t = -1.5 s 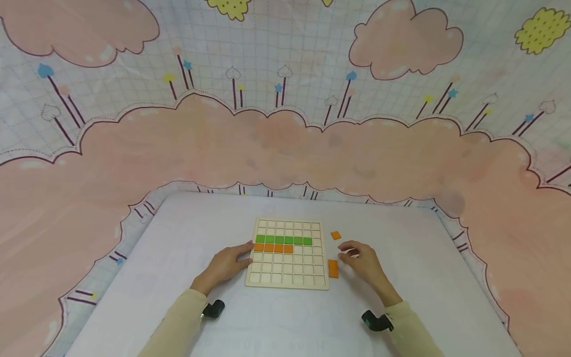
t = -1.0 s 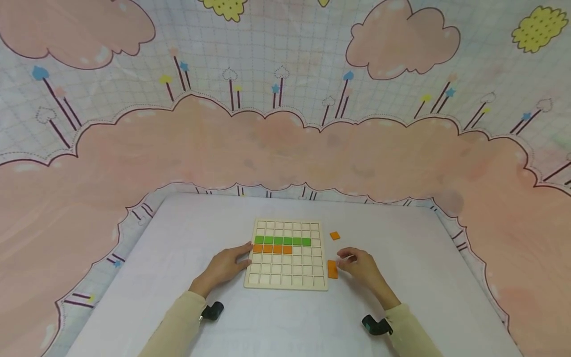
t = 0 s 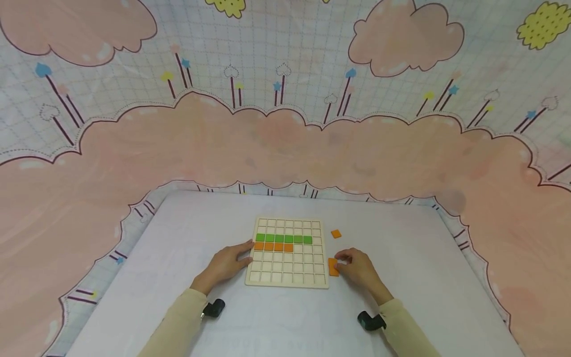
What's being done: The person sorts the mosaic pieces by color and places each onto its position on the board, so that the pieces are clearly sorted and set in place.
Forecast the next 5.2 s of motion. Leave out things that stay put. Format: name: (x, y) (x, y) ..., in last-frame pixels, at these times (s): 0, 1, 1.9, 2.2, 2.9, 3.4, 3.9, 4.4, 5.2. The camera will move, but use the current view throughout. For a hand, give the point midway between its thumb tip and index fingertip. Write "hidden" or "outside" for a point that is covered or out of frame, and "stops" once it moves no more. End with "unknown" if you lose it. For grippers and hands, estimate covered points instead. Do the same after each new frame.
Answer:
orange square tile: (333, 263) (338, 256) (323, 246) (317, 243) (304, 244) (299, 244) stops
right hand: (330, 262) (337, 255) (321, 244) (314, 243) (302, 242) (296, 242) stops

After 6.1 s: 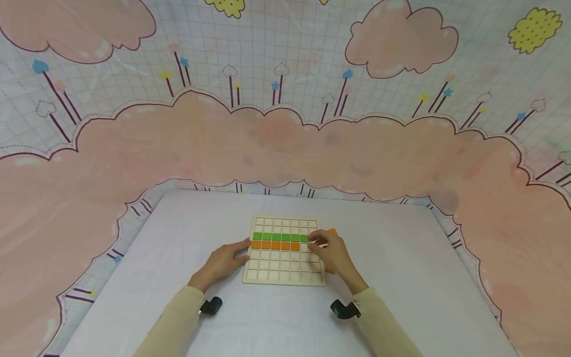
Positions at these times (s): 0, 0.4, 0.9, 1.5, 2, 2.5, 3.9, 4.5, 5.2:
orange square tile: (329, 270) (329, 270) (329, 270) (329, 270) (329, 270) (330, 267) (330, 254) (320, 250) (309, 247)
right hand: (302, 242) (310, 245) (321, 252) (329, 260) (331, 266) (328, 269) (328, 254) (318, 249) (306, 244)

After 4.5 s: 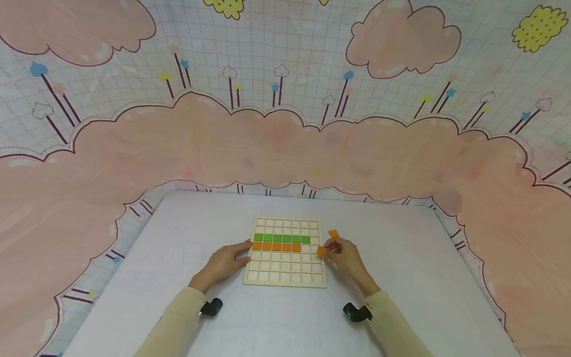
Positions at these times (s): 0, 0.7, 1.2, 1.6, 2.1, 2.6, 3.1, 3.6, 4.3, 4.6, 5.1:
orange square tile: (321, 252) (310, 249) stops
right hand: (319, 251) (307, 246) (304, 246) (303, 246) (302, 247) (306, 242) (314, 240) (324, 236) (335, 234) stops

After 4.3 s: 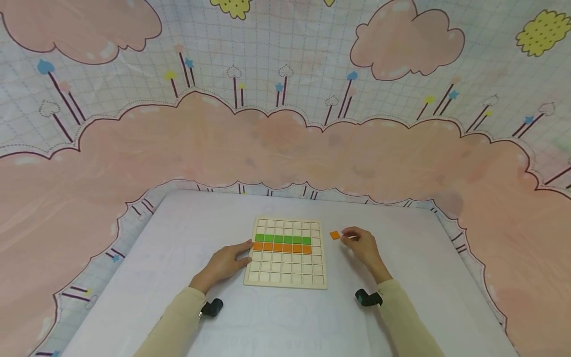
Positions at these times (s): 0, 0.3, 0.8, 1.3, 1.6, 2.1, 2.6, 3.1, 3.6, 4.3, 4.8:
orange square tile: (335, 235) (335, 235) (334, 235) (337, 235) (339, 234) (342, 234) (338, 237) (333, 240) (324, 244) (318, 249) (317, 249)
right hand: (336, 235) (334, 233) (333, 232) (334, 235) (337, 235) (340, 234) (337, 237) (330, 240) (323, 244) (315, 247) (313, 248)

